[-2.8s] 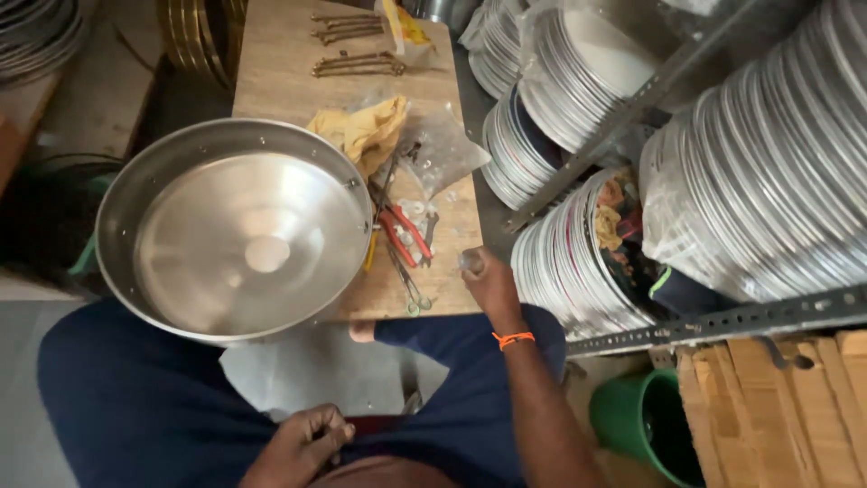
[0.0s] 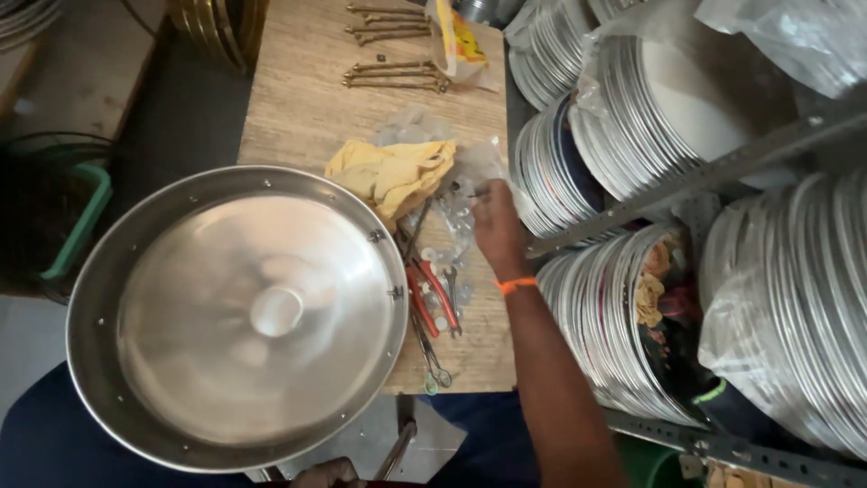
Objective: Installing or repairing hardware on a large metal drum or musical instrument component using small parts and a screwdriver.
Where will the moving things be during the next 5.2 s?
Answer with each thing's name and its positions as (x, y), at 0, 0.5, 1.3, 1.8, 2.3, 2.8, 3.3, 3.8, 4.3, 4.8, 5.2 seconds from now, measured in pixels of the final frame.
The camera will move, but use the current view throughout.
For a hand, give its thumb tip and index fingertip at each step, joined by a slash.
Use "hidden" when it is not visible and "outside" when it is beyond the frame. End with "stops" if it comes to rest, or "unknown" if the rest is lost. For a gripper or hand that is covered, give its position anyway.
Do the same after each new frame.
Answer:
small metal bolt fitting: hidden (420, 437) (438, 425) (441, 427) (434, 433) (434, 431) (431, 435) (434, 432) (435, 429) (429, 426) (429, 424)
left hand: (351, 479)/outside (414, 454)/(420, 431) (432, 443)/(430, 433) (428, 444)/(425, 434) (434, 451)/(431, 442) (428, 451)/(421, 441) (423, 452)/(422, 443) (426, 449)/(423, 437) (422, 443)/(423, 426) stops
right hand: (476, 206)/(482, 191) (428, 438)/(433, 417) (445, 431)/(443, 427) (456, 437)/(458, 428) (451, 422)/(444, 426) (443, 439)/(446, 425) (444, 436)/(443, 416) (439, 437)/(437, 431) (445, 440)/(449, 423) (445, 419)/(437, 422) (445, 419)/(437, 426)

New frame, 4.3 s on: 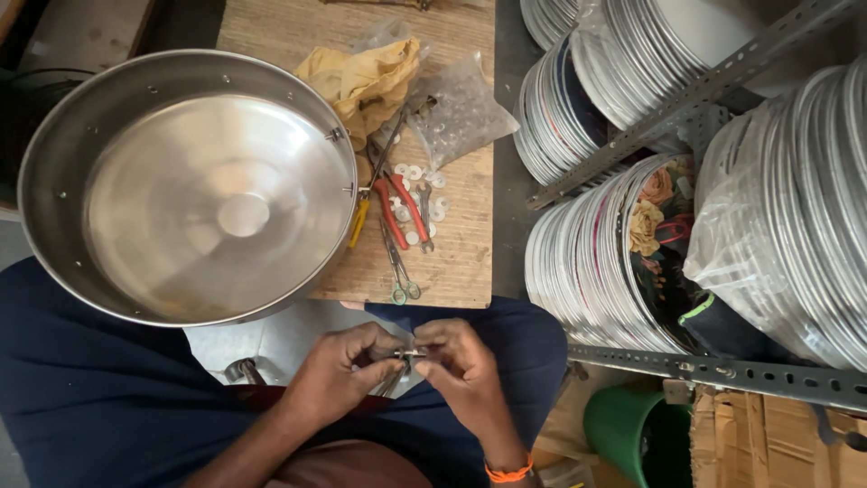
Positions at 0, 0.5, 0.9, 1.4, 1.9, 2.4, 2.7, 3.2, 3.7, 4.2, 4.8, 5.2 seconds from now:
small metal bolt fitting: (410, 352) (407, 353) (408, 352) (410, 349) (417, 351) (410, 359) (412, 356) (411, 356) (462, 315) (470, 325) (463, 316) (471, 307)
white plastic washer: hidden hidden hidden hidden hidden hidden hidden hidden hidden hidden (450, 268) (454, 297)
left hand: (399, 367)/(400, 351) (401, 366)/(400, 352) (401, 363)/(401, 351) (401, 363)/(400, 352) (402, 366)/(400, 356) (405, 368)/(402, 359) (403, 369)/(402, 358) (402, 365)/(402, 353) (423, 280)/(419, 286) (447, 217)/(440, 209) (441, 266)/(440, 264) (443, 298)/(440, 302)
right hand: (419, 362)/(423, 346) (425, 348)/(417, 351) (426, 349)/(418, 357) (418, 358)/(419, 349) (424, 363)/(426, 335) (423, 357)/(416, 369) (421, 366)/(423, 343) (426, 350)/(417, 356) (465, 322)/(454, 311) (464, 331)/(459, 318) (471, 323)/(466, 313) (481, 317)/(479, 307)

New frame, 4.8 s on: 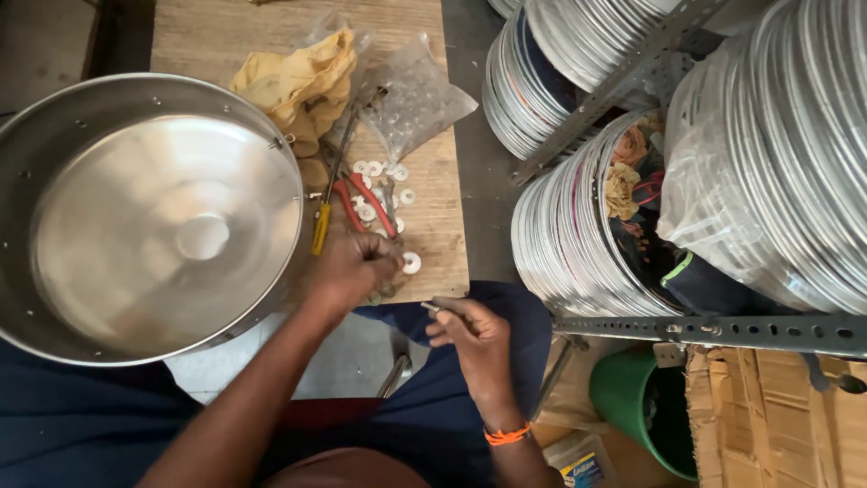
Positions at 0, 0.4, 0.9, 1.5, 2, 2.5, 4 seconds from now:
small metal bolt fitting: (431, 308) (435, 298) (433, 306) (432, 303) (428, 313) (383, 280) (328, 257)
white plastic washer: (410, 262) (417, 290) (422, 295) (418, 298) (424, 310) hidden hidden
left hand: (401, 261)/(400, 259) (406, 293)/(404, 297) (414, 296)/(413, 302) (412, 299)/(412, 304) (414, 310)/(414, 312) (334, 366)/(357, 344) (297, 263)/(301, 253)
right hand: (439, 313)/(434, 304) (446, 306)/(444, 296) (441, 310)/(443, 301) (441, 309)/(442, 305) (437, 317)/(441, 308) (392, 287)/(393, 279) (328, 262)/(334, 252)

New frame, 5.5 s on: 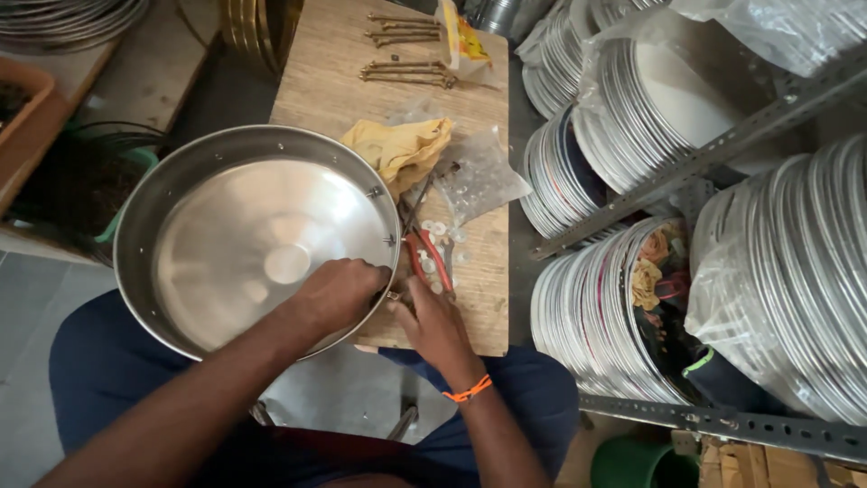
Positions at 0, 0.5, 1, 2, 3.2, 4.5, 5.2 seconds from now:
left hand: (379, 294)/(378, 289) (376, 291)/(374, 288) (375, 294)/(375, 288) (367, 272)/(375, 269) (375, 284)/(372, 279) (372, 292)/(381, 286) (376, 298)/(385, 289)
right hand: (394, 296)/(404, 294) (395, 296)/(404, 294) (400, 290)/(394, 308) (397, 302)/(392, 307) (390, 303)/(391, 317) (400, 293)/(397, 311) (398, 292)/(400, 304)

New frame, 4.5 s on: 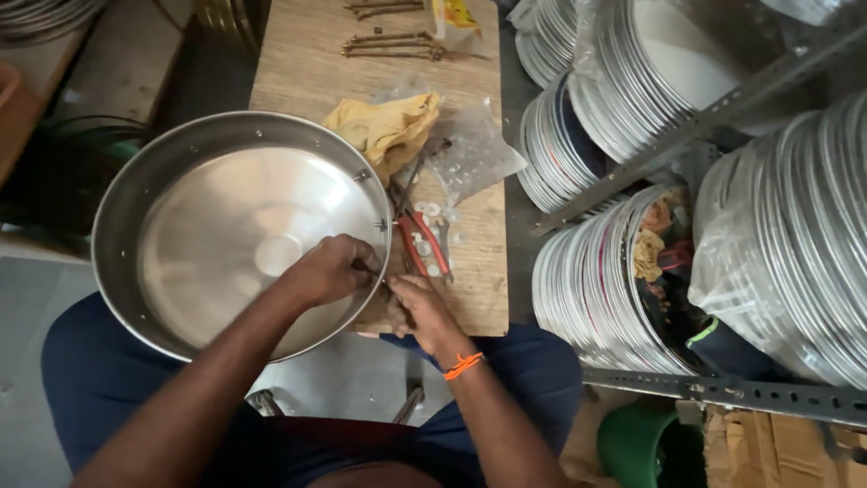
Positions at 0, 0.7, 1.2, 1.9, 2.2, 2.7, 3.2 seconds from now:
left hand: (364, 276)/(374, 270) (368, 282)/(377, 272) (365, 277)/(374, 266) (368, 277)/(377, 267) (284, 265)/(287, 234) (94, 387)/(89, 376) (104, 404)/(107, 392)
right hand: (394, 276)/(392, 295) (392, 275)/(395, 287) (398, 279)/(399, 277) (389, 267)/(397, 294) (410, 262)/(410, 266) (451, 174)/(442, 155) (441, 177)/(441, 163)

